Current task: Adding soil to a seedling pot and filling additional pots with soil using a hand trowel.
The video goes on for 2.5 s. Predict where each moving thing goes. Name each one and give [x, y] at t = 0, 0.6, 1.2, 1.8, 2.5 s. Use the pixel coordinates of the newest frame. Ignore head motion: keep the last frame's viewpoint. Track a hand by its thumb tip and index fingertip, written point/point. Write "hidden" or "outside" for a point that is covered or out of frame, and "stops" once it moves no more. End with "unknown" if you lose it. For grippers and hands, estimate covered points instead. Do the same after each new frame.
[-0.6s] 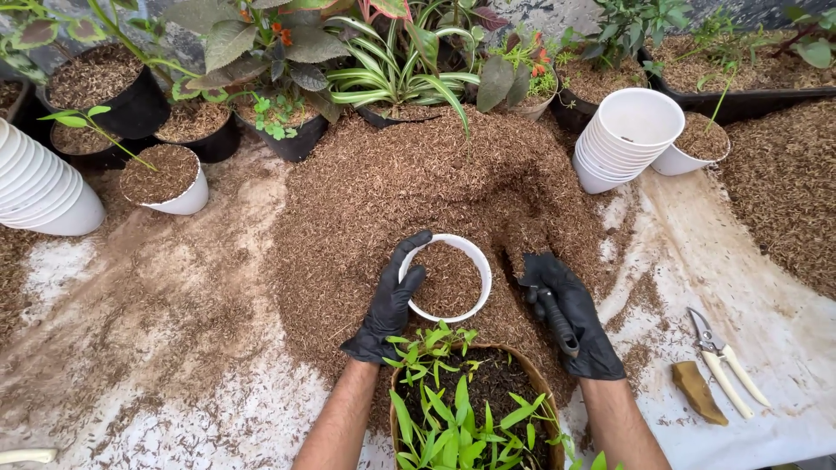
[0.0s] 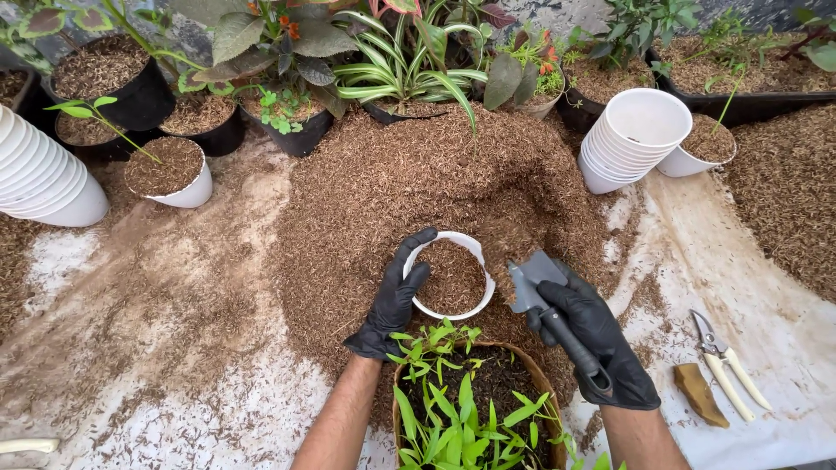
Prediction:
dark gray hand trowel: [546, 313] [551, 304] [544, 297] [542, 285] [542, 312]
right hand: [546, 287]/[538, 266] [559, 288]/[550, 277] [549, 276]/[543, 275] [549, 261]/[542, 259] [544, 289]/[531, 271]

